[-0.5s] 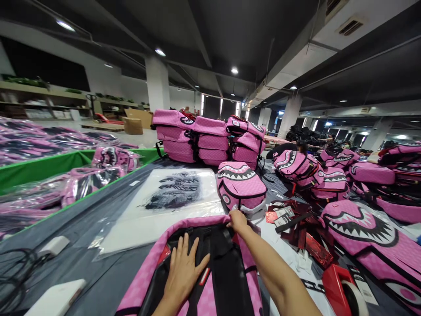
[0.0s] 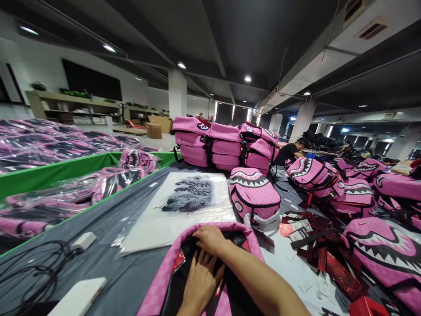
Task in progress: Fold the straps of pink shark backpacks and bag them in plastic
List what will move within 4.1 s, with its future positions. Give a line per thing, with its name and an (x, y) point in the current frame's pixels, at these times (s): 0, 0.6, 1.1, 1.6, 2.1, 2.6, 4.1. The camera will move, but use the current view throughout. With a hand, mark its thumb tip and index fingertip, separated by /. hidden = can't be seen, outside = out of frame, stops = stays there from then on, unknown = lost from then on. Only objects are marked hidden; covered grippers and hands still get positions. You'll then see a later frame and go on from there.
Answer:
pink shark backpack: (201, 281) (208, 281) (209, 281) (212, 281) outside outside (196, 300)
left hand: (220, 266)/(221, 250) (224, 268)/(223, 251) (221, 269)/(223, 249) (221, 266)/(226, 248) (219, 253)/(221, 240) outside (214, 283)/(210, 255)
right hand: (199, 241)/(198, 236) (194, 240)/(194, 240) (198, 241)/(195, 236) (199, 236)/(197, 234) outside/(196, 315) outside/(204, 304) (212, 254)/(209, 247)

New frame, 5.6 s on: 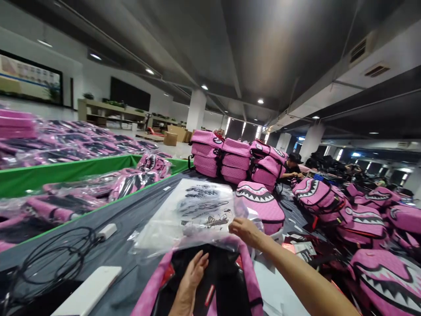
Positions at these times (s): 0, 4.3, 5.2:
pink shark backpack: (203, 285) hidden outside
clear plastic bag: (197, 218) hidden outside

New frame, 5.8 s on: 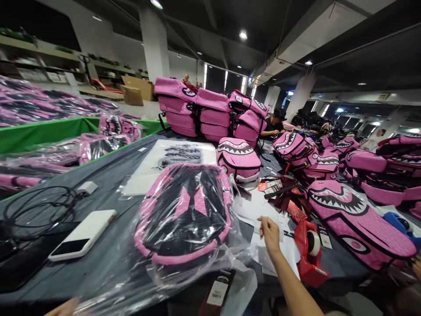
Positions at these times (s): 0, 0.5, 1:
pink shark backpack: (184, 227) (184, 213) (187, 214)
clear plastic bag: (179, 236) (178, 227) (182, 228)
right hand: (259, 217)/(255, 221) (240, 274)/(240, 255) (244, 298)/(245, 298)

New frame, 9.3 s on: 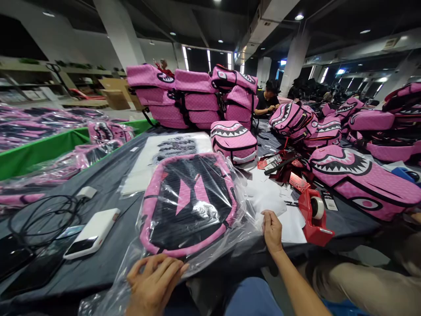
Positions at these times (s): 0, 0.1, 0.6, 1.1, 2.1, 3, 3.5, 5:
clear plastic bag: (187, 216) (187, 214) (188, 210) (187, 209) (186, 208) (190, 206) (191, 206) (187, 206)
left hand: (184, 264)/(183, 263) (183, 257)/(182, 258) (192, 241)/(180, 256) (192, 242)/(181, 254) (193, 239)/(185, 253) (170, 260)/(168, 260) (152, 252)/(156, 253) (155, 246)/(160, 249)
right hand: (266, 212)/(260, 215) (267, 211)/(261, 214) (281, 210)/(281, 210) (326, 222)/(326, 228) (227, 249)/(239, 248) (208, 250)/(215, 230) (294, 219)/(299, 223) (164, 249)/(167, 241)

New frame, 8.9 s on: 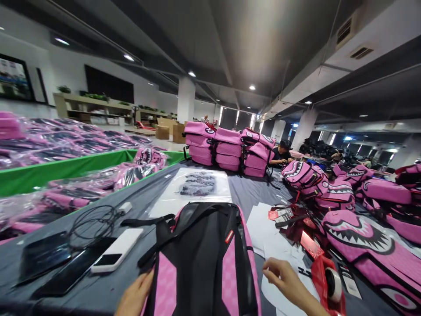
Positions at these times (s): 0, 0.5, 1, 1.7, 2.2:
pink shark backpack: (203, 263) (204, 235) (203, 239) (190, 234) (199, 235)
left hand: (151, 269)/(155, 271) (177, 206)/(169, 212) (160, 209)/(156, 219) (144, 196)/(136, 205) (171, 187)/(167, 195)
right hand: (258, 273)/(259, 279) (210, 216)/(208, 206) (161, 224)/(166, 228) (155, 210)/(154, 205) (189, 243)/(195, 237)

